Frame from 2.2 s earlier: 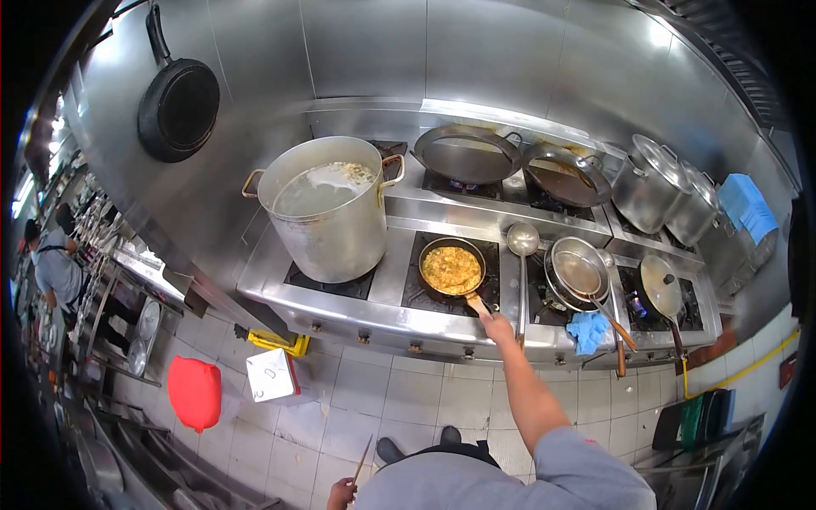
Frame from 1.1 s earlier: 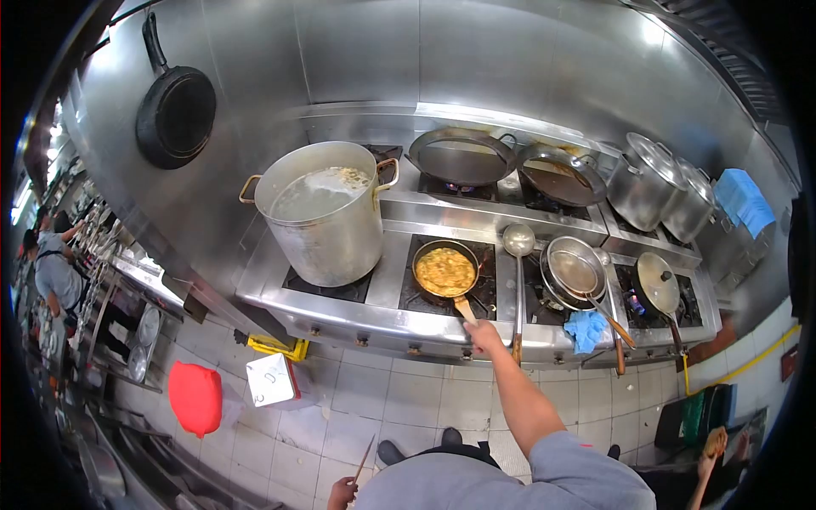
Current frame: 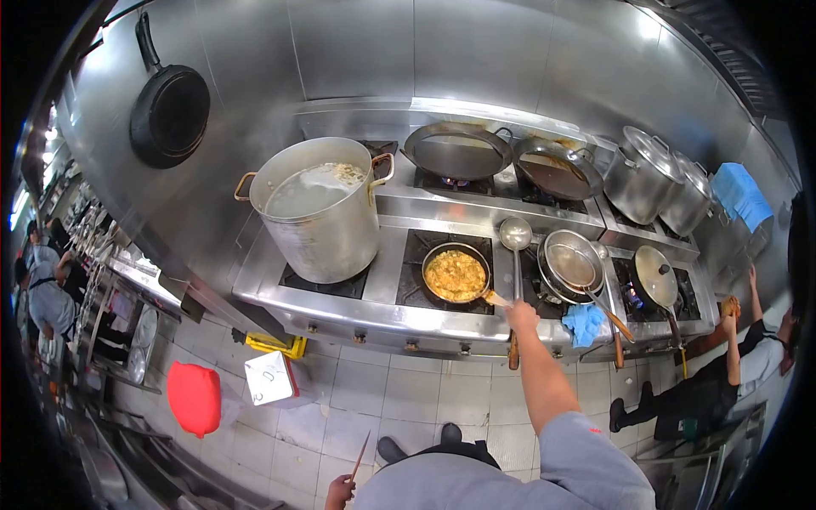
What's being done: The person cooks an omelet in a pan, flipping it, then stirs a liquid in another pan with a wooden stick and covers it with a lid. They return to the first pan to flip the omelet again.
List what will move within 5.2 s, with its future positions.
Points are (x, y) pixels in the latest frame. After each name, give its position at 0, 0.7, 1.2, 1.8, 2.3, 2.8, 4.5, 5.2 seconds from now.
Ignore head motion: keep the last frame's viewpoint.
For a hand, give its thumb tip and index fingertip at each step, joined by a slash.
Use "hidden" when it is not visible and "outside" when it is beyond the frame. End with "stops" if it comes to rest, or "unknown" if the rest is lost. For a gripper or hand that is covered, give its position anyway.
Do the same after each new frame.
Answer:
small omelet frying pan with wooden handle: (455, 274) (450, 263) (450, 263) (450, 263) (450, 263) (450, 263) (548, 227) (446, 267)
thin wooden stick: (360, 458) (362, 459) (365, 444) (367, 449) (368, 443) (369, 446) (354, 443) (349, 456)
left hand: (356, 482)/(352, 474) (356, 480)/(354, 473) (352, 461)/(352, 458) (355, 466)/(355, 462) (358, 462)/(358, 457) (361, 463)/(360, 463) (343, 466)/(344, 465) (344, 477)/(345, 477)
right hand: (506, 305)/(515, 305) (464, 351)/(453, 365) (478, 423)/(482, 429) (452, 426)/(456, 431) (459, 417)/(462, 422) (473, 364)/(465, 372) (572, 275)/(572, 285) (461, 315)/(458, 320)

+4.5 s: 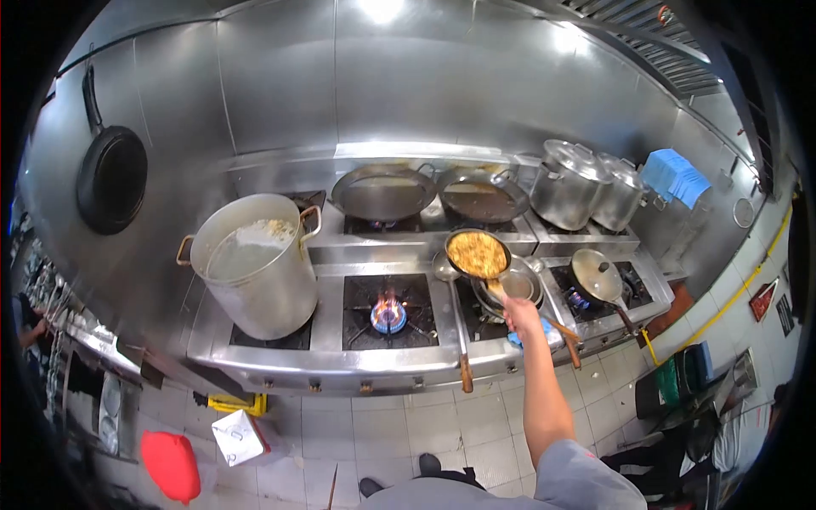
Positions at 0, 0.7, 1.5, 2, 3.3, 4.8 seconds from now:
small omelet frying pan with wooden handle: (477, 254) (386, 307) (387, 306) stops
thin wooden stick: (333, 488) (331, 501) (345, 474) (360, 480) (355, 494) (354, 492)
left hand: outside outside (335, 493)/(335, 491) (354, 499)/(352, 493) outside/(348, 507) outside/(347, 505)
right hand: (504, 295)/(506, 305) (406, 352)/(404, 356) (458, 462)/(462, 467) (430, 433)/(430, 435) (445, 335)/(452, 331) (391, 363)/(397, 367)

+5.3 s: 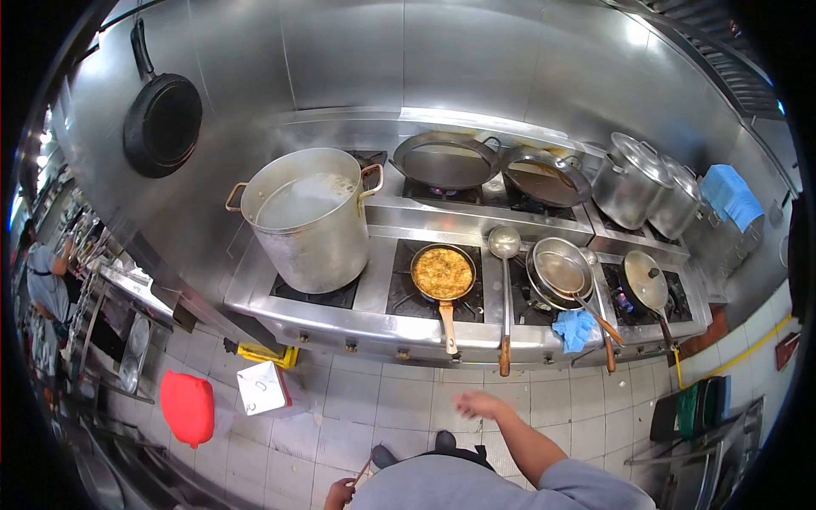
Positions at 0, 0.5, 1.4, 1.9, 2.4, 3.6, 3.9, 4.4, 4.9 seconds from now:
thin wooden stick: (365, 467) (368, 446) (370, 464) (371, 459) stops
left hand: (355, 486)/(355, 476) (352, 467)/(355, 458) (359, 482)/(358, 475) (358, 480)/(359, 473) (356, 475)/(357, 469) (355, 480)/(357, 477) (354, 472)/(356, 467) (358, 482)/(358, 474) (360, 478)/(359, 469)
right hand: (456, 396)/(456, 401) (490, 489)/(492, 488) (459, 345)/(448, 349) (449, 337)/(450, 332) (460, 403)/(460, 406) (459, 428)/(462, 425) stops

